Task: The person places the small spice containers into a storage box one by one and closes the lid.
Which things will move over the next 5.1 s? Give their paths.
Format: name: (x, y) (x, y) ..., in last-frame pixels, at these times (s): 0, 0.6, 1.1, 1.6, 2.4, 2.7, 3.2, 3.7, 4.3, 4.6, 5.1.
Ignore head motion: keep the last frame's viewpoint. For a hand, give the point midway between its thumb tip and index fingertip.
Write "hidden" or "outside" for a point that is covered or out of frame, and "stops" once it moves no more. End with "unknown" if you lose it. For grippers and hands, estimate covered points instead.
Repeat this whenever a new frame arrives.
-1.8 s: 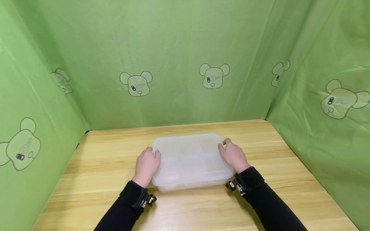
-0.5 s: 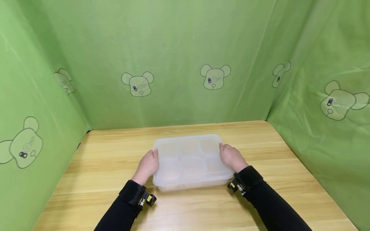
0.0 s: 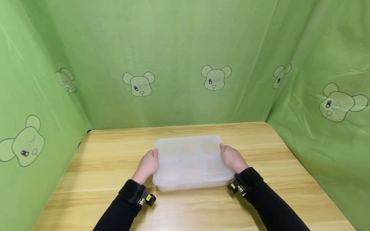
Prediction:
left hand: (165, 149) (165, 149) (166, 149) (166, 151) (165, 161) (165, 167) (165, 172) (165, 171) (162, 165) (161, 162) (161, 152)
right hand: (231, 145) (231, 145) (231, 145) (230, 146) (230, 148) (231, 146) (227, 137) (226, 137) (229, 140) (231, 143) (234, 148)

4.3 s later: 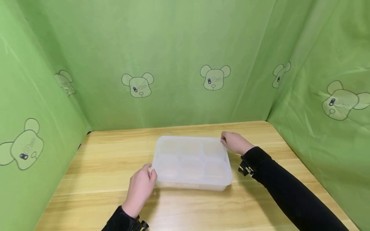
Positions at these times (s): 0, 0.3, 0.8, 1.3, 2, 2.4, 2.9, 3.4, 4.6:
left hand: (162, 166) (160, 163) (160, 153) (166, 143) (173, 134) (176, 132) (176, 132) (176, 133) (177, 141)
right hand: (230, 141) (232, 143) (234, 148) (236, 157) (233, 171) (230, 177) (230, 178) (230, 179) (223, 158)

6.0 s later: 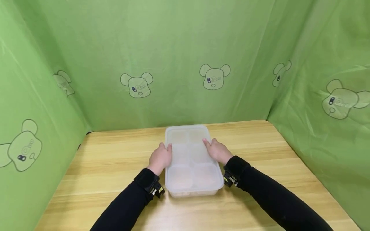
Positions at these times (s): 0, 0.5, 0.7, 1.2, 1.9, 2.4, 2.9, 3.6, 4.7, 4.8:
left hand: (176, 144) (177, 145) (177, 145) (177, 145) (177, 145) (176, 145) (174, 146) (176, 157) (176, 176) (176, 175)
right hand: (218, 139) (217, 141) (217, 142) (217, 142) (217, 142) (217, 142) (218, 142) (217, 136) (213, 128) (214, 128)

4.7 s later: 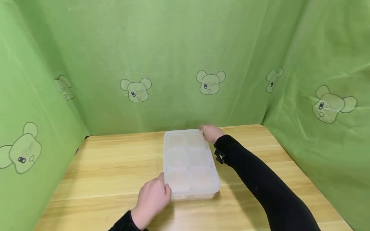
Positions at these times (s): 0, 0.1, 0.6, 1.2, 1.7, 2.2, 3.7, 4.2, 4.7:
left hand: (174, 178) (173, 177) (169, 170) (164, 166) (163, 157) (165, 148) (168, 140) (167, 144) (165, 159)
right hand: (210, 131) (211, 131) (215, 132) (227, 140) (234, 147) (238, 155) (238, 169) (237, 165) (234, 156)

